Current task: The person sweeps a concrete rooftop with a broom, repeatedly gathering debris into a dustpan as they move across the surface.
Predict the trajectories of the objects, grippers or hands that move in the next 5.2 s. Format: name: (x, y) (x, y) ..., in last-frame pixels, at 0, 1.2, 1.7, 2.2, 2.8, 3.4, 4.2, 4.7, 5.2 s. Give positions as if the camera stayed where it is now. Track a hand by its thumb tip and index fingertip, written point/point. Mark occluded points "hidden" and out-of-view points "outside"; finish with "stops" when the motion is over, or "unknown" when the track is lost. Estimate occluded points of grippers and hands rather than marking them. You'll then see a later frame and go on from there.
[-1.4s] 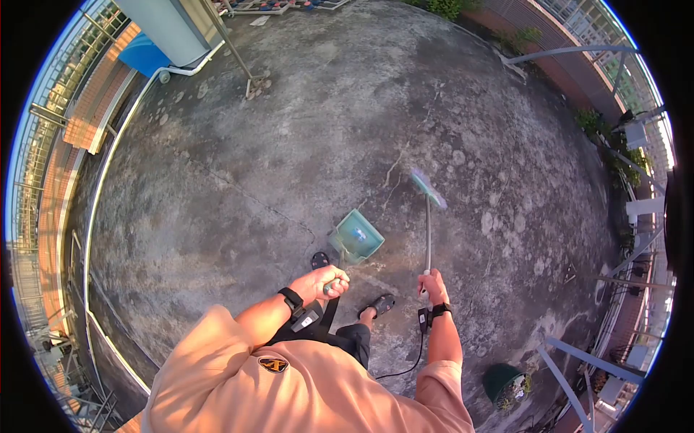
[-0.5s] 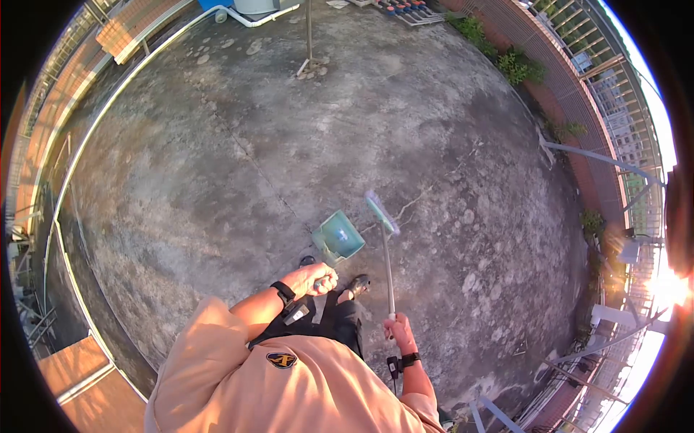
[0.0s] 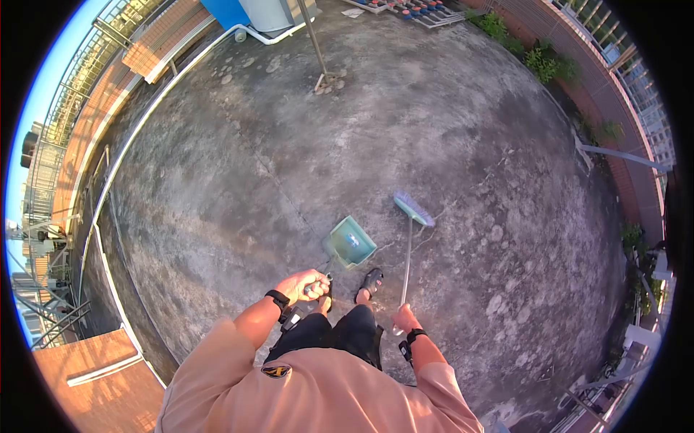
green long-handled dustpan: (350, 242) (291, 186) (299, 172) (348, 141) (365, 142) (443, 209) (499, 267) (509, 254) (511, 266)
broom with blue-purple head: (413, 210) (342, 195) (351, 137) (391, 140) (405, 157) (474, 284) (488, 280) (481, 325) (494, 276)
left hand: (328, 282)/(319, 284) (301, 222)/(295, 222) (301, 205)/(294, 206) (332, 178)/(325, 177) (326, 170)/(319, 166) (389, 199)/(388, 193) (473, 250)/(475, 246) (483, 232)/(485, 228) (495, 251)/(498, 247)
right hand: (393, 319)/(401, 312) (349, 317)/(351, 313) (382, 232)/(384, 236) (389, 242)/(396, 238) (360, 269)/(363, 270) (392, 316)/(406, 321) (404, 288)/(416, 293) (421, 298)/(414, 313) (432, 237)/(434, 243)

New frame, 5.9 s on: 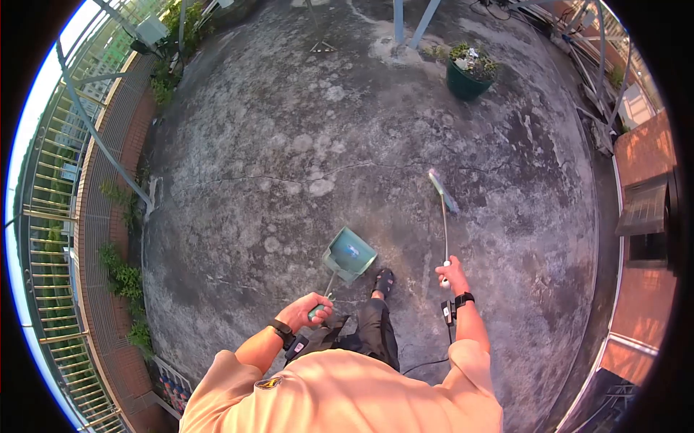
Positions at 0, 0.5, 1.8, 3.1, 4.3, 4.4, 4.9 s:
green long-handled dustpan: (349, 254) (380, 227) (334, 153) (328, 151) (276, 185) (275, 182) (273, 178)
broom with blue-purple head: (442, 191) (383, 220) (360, 156) (344, 122) (277, 136) (274, 123) (295, 172)
left hand: (330, 304)/(324, 305) (363, 259)/(357, 260) (342, 182)/(339, 183) (346, 180)/(342, 183) (301, 192)/(300, 196) (299, 194)/(298, 200) (289, 200)/(287, 204)
right hand: (438, 269)/(447, 257) (405, 333)/(406, 317) (405, 257)/(412, 245) (418, 181)/(418, 177) (360, 151)/(360, 150) (348, 137)/(348, 136) (398, 186)/(393, 182)

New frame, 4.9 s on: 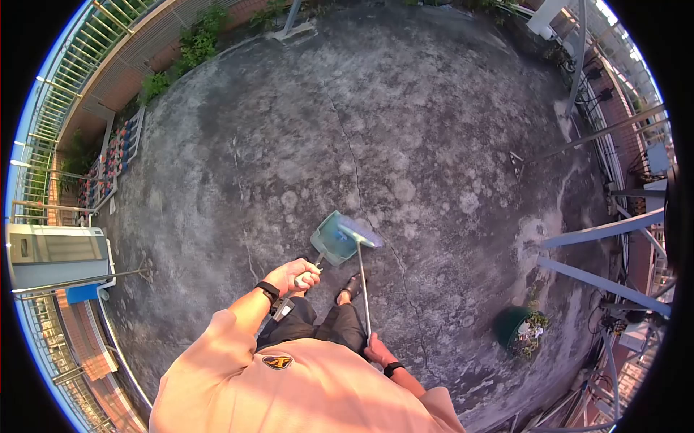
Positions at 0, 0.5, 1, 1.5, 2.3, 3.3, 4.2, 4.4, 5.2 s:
green long-handled dustpan: (335, 239) (307, 225) (268, 193) (254, 189) (274, 136) (219, 125) (224, 121) (231, 116) (230, 95)
broom with blue-purple head: (359, 232) (358, 187) (333, 184) (288, 174) (318, 131) (298, 122) (280, 73) (290, 104) (282, 58)
left hand: (317, 272)/(312, 272) (301, 262)/(296, 262) (274, 233)/(271, 232) (257, 222)/(254, 222) (257, 169)/(252, 170) (221, 150)/(218, 151) (217, 147)/(213, 149) (217, 146)/(214, 147) (212, 117)/(209, 119)
right hand: (369, 348)/(373, 339) (376, 296)/(378, 291) (328, 298)/(339, 292) (312, 289)/(319, 283) (330, 233)/(336, 229) (299, 220)/(302, 211) (290, 129)/(295, 128) (303, 189)/(306, 186) (286, 116)/(292, 117)

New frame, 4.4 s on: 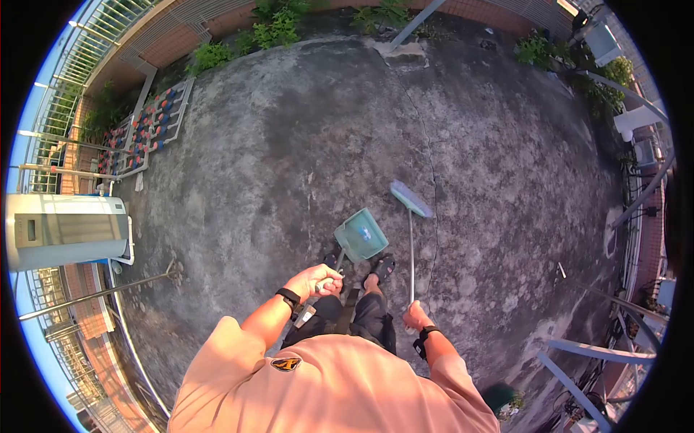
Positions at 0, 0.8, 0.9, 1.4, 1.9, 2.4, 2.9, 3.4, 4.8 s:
green long-handled dustpan: (361, 236) (368, 211) (358, 194) (323, 154) (363, 158) (468, 218) (488, 233) (499, 208) (509, 315)
broom with blue-purple head: (411, 199) (437, 162) (442, 151) (354, 171) (431, 193) (515, 292) (477, 235) (505, 278) (474, 378)
left hand: (340, 277)/(336, 279) (341, 241)/(336, 243) (336, 225)/(331, 227) (310, 182)/(305, 182) (330, 194)/(326, 193) (428, 231)/(425, 227) (463, 228)/(462, 225) (462, 211)/(462, 206) (492, 294)/(495, 290)
right hand: (407, 315)/(409, 310) (429, 266)/(432, 265) (424, 245)/(427, 245) (347, 291)/(355, 288) (379, 300)/(382, 303) (460, 311)/(462, 313) (400, 305)/(402, 307) (429, 305)/(427, 307) (435, 363)/(432, 367)

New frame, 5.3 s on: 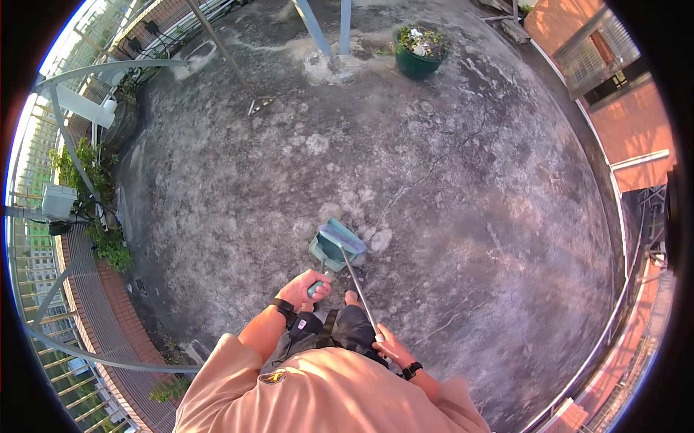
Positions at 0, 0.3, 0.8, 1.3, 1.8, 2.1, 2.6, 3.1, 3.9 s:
green long-handled dustpan: (335, 248) (323, 246) (294, 235) (302, 237) (286, 236) (266, 231) (234, 221) (241, 223) (232, 231)
broom with blue-purple head: (342, 237) (373, 209) (334, 229) (352, 184) (318, 232) (293, 224) (280, 140) (272, 219) (267, 213)
left hand: (327, 278)/(320, 282) (318, 283)/(313, 285) (301, 269)/(298, 269) (302, 271)/(297, 271) (306, 270)/(302, 270) (287, 266)/(283, 266) (250, 248)/(246, 253) stops
right hand: (375, 345)/(379, 325) (394, 322)/(405, 304) (329, 328)/(343, 314) (368, 287)/(380, 270) (348, 345)/(358, 326) (343, 332)/(351, 313) (323, 198)/(324, 183) (361, 280)/(358, 263) (341, 294)/(340, 272)

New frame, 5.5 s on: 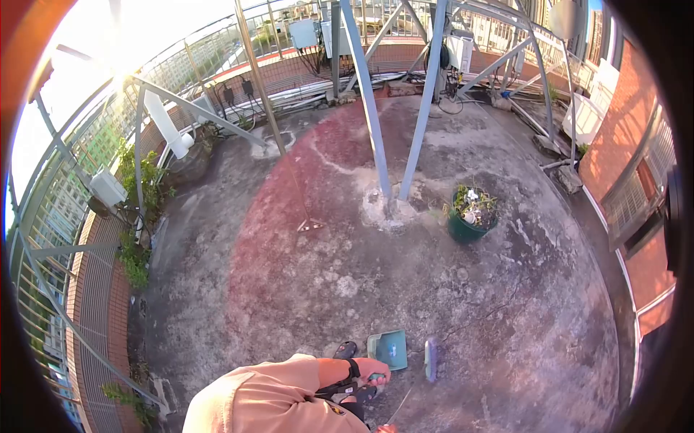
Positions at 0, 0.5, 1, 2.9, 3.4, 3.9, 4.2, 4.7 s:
green long-handled dustpan: (388, 351) (395, 355) (402, 359) hidden hidden (444, 383) (448, 381) (457, 392)
broom with blue-purple head: (430, 360) (445, 384) (459, 406) hidden hidden (446, 398) (469, 394) (508, 417)

